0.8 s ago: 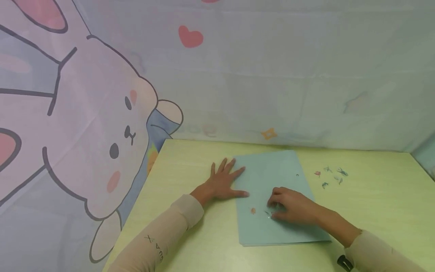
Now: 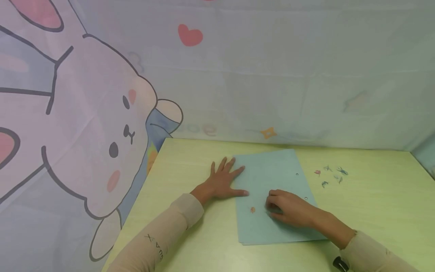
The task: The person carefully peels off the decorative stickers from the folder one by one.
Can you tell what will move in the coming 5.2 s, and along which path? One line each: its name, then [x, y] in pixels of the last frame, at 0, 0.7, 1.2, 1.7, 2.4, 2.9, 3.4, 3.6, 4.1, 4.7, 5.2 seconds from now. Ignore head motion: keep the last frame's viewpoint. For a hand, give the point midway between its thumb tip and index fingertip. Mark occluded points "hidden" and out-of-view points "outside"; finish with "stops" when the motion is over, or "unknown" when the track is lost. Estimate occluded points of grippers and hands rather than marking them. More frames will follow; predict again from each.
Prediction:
green leaf sprig sticker: hidden hidden [270, 204] [272, 199] [288, 183] [308, 173] [327, 168] [336, 171] [344, 182] [338, 186] [338, 187]
right hand: [264, 209] [264, 205] [266, 202] [269, 195] [286, 180] [305, 168] [325, 164] [333, 167] [338, 177] [332, 180] [333, 180]

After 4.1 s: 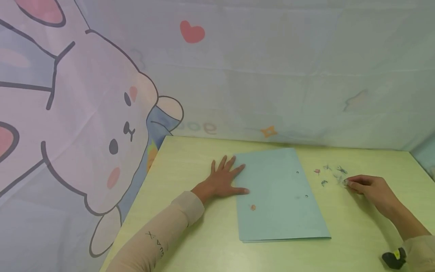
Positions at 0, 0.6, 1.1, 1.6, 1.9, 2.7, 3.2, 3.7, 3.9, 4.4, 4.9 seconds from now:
green leaf sprig sticker: [343, 183] [337, 186] [337, 187] stops
right hand: [337, 178] [331, 181] [332, 181] [331, 179] [324, 176] [289, 174] [273, 175] [258, 185] [254, 190] [250, 198] [247, 201]

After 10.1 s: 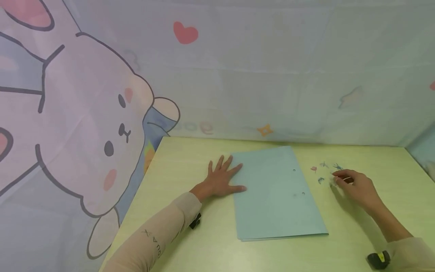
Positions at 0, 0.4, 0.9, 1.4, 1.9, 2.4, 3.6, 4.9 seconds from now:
light blue folder: [275, 193] [275, 193] [275, 193] [275, 197] [277, 195] [278, 189] [274, 191] [268, 203]
right hand: [325, 174] [310, 171] [297, 177] [297, 180] [297, 176] [295, 166] [288, 166] [272, 194]

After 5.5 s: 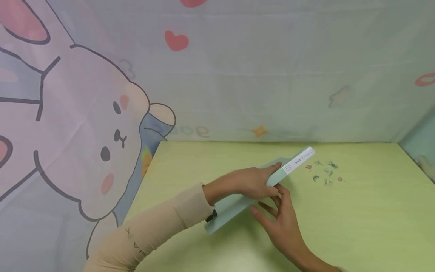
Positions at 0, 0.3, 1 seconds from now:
light blue folder: [259, 188] [257, 183] [255, 161]
left hand: [274, 173] [272, 175] [258, 149]
right hand: [257, 190] [257, 188] [256, 180]

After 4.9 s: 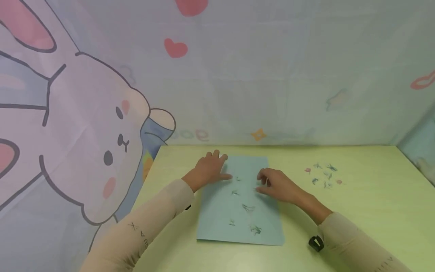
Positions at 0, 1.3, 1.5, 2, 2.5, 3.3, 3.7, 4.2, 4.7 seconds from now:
small yellow-green plant sticker: [239, 179] [239, 179] [239, 179] [239, 181] [239, 181] [241, 174] [247, 171] [263, 163] [275, 164]
left hand: [226, 166] [233, 173] stops
right hand: [254, 183] [236, 178] [236, 178] [236, 179] [237, 180] [238, 173] [244, 168] [260, 163] [273, 164]

